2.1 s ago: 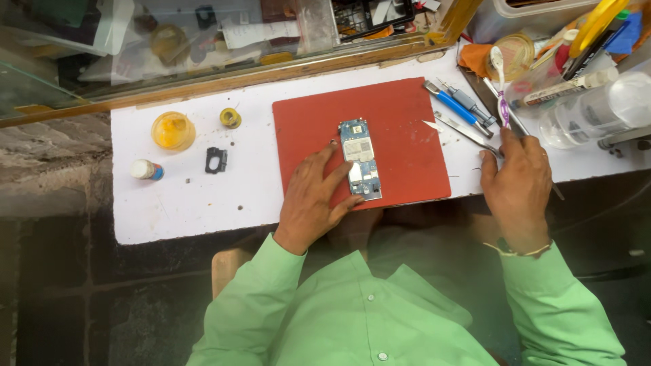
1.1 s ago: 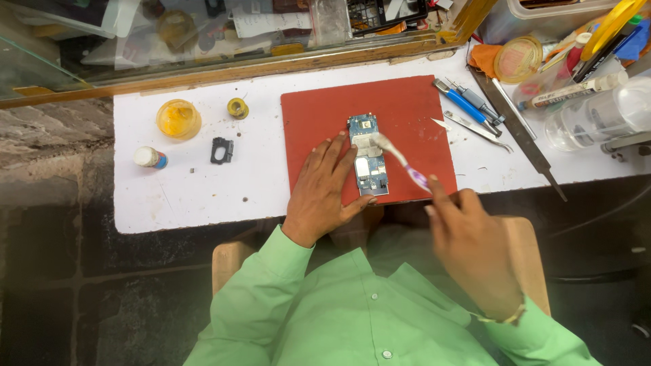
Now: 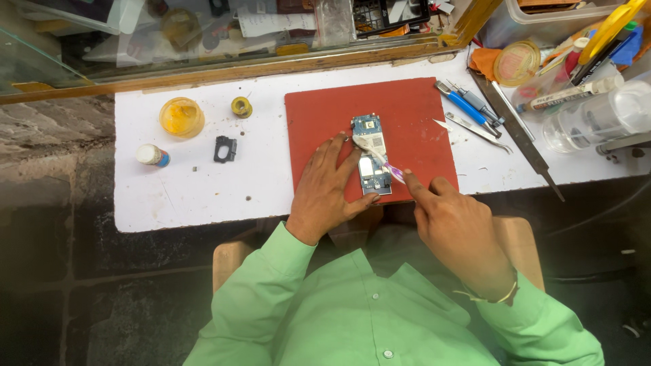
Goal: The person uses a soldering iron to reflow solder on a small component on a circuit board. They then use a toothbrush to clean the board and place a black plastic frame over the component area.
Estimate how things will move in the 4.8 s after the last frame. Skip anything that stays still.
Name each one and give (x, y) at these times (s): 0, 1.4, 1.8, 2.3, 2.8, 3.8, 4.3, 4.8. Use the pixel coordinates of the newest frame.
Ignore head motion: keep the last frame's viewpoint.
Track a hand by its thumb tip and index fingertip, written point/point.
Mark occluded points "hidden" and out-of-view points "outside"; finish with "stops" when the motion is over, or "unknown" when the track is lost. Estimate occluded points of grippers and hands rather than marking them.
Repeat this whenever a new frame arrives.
purple and white toothbrush: (386, 165) (483, 100) (492, 106) stops
black plastic frame: (225, 149) (224, 151) (271, 145) (347, 164) (370, 178) (383, 118) (396, 97) (396, 105)
left hand: (375, 197)/(358, 145) (241, 154)/(216, 146) (277, 150)/(263, 137) (352, 171)/(335, 152) (367, 176)/(360, 171) (350, 130)/(349, 122) (342, 126)/(343, 121) (344, 147)/(342, 134)
right hand: (419, 204)/(406, 170) (501, 140)/(506, 125) (443, 161)/(448, 148) (363, 194)/(370, 167) (374, 192)/(381, 166) (386, 130)/(393, 95) (395, 110)/(402, 101) (394, 117)/(400, 105)

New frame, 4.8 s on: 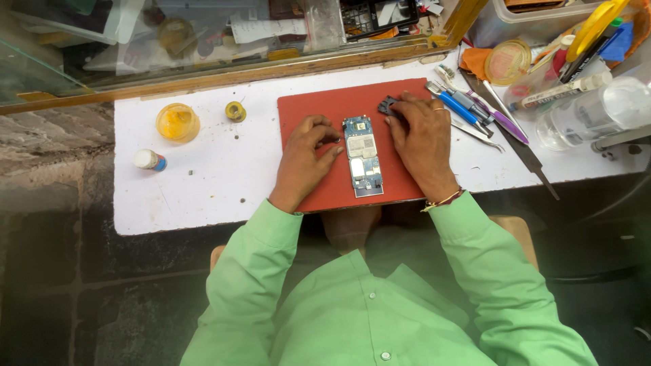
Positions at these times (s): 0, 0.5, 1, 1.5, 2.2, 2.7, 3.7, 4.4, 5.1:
left hand: (341, 150)/(338, 137) (332, 146)/(334, 132) (325, 149)/(343, 125) (325, 150)/(338, 130) (326, 149)/(338, 129) (325, 150)/(337, 129) (327, 145)/(334, 125) stops

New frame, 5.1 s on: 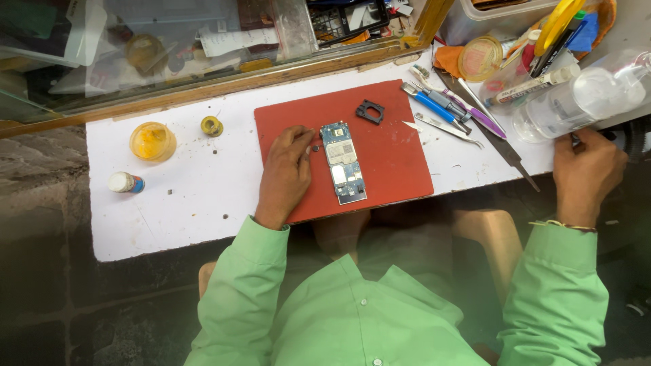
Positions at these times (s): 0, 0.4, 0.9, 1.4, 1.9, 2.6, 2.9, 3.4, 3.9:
small oval phone speaker: hidden hidden (561, 141) (578, 151) (391, 174) (383, 174) (360, 182) (354, 202) (342, 196)
left hand: (308, 149)/(314, 132) (308, 149)/(314, 131) (308, 149)/(314, 131) (310, 148)/(315, 131) (371, 187)/(366, 166) (342, 167)/(343, 167) (362, 184)/(362, 175) (353, 209)/(355, 199) (340, 198)/(340, 193)
right hand: (564, 139)/(570, 129) (563, 138)/(569, 137) (552, 150)/(572, 141) (574, 157)/(592, 154) (405, 178)/(404, 170) (394, 182)/(397, 176) (374, 191)/(373, 184) (362, 203)/(360, 194) (375, 194)/(371, 189)

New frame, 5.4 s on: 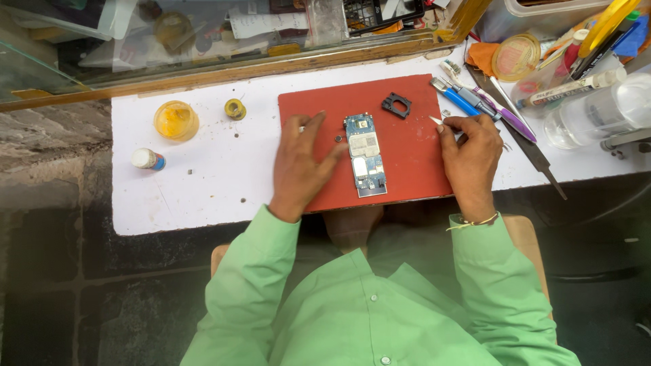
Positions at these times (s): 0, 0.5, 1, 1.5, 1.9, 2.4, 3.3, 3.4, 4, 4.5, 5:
small pointed metal blade: (437, 121) (420, 151) (382, 170) (399, 133) (394, 134) (394, 135) (397, 132) (397, 132) (394, 132) (394, 133) (404, 133)
left hand: (344, 146)/(320, 114) (356, 131)/(347, 114) (355, 126)/(344, 115) (370, 152)/(362, 107) (373, 155)/(367, 108) stops
right hand: (440, 128)/(447, 122) (422, 151)/(423, 148) (394, 172)/(394, 169) (407, 142)/(412, 134) (404, 140)/(407, 132) (403, 140)/(405, 132) (406, 139)/(408, 131) (405, 139)/(408, 130) (403, 139)/(406, 130) (403, 140)/(405, 131) (407, 138)/(410, 131)

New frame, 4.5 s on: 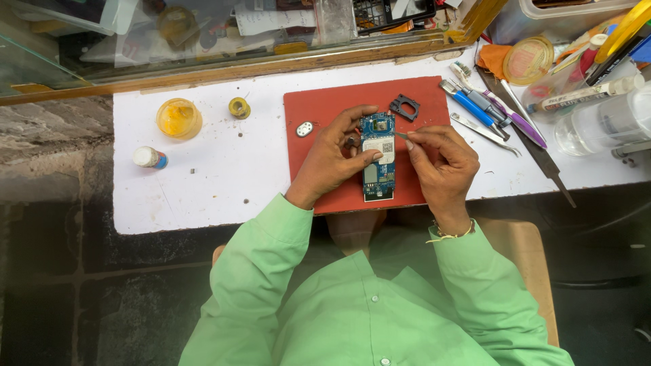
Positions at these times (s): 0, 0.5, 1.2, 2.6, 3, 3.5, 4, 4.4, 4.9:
blue phone circuit board: (378, 157) (378, 156) (379, 156) (379, 157) (380, 157) (378, 157) (376, 155) (379, 154) (385, 124)
small pointed metal blade: (401, 135) (412, 135) (402, 135) (404, 133) (402, 134) (402, 134) (418, 133) (398, 123) hidden
left hand: (379, 157)/(375, 108) (379, 158)/(375, 110) (380, 157)/(376, 109) (380, 157)/(376, 110) (380, 157)/(376, 110) (380, 157)/(375, 109) (377, 152)/(370, 106) (378, 150)/(369, 114) (391, 134)/(383, 102)
right hand: (410, 142)/(412, 133) (414, 140)/(417, 133) (413, 139)/(416, 130) (411, 140)/(417, 132) (409, 142)/(414, 133) (410, 141)/(414, 133) (421, 136)/(426, 130) (406, 128)/(409, 118) (196, 100)/(190, 102)

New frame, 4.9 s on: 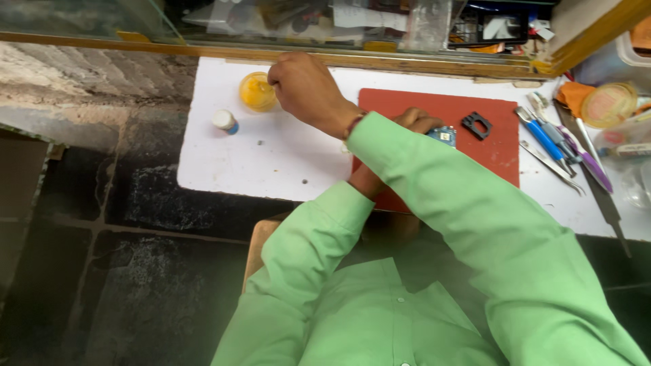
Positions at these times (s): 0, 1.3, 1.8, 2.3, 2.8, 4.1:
blue phone circuit board: (442, 139) (426, 168) stops
left hand: (446, 151)/(446, 119) (430, 159)/(420, 125) (430, 166)/(432, 121) (432, 170)/(437, 122) (432, 170)/(437, 123) (369, 133)/(363, 121)
right hand: (273, 80)/(267, 81) (484, 158)/(487, 151) (468, 161)/(472, 154) (465, 159)/(469, 152) (465, 158)/(469, 151) (471, 155)/(478, 147)

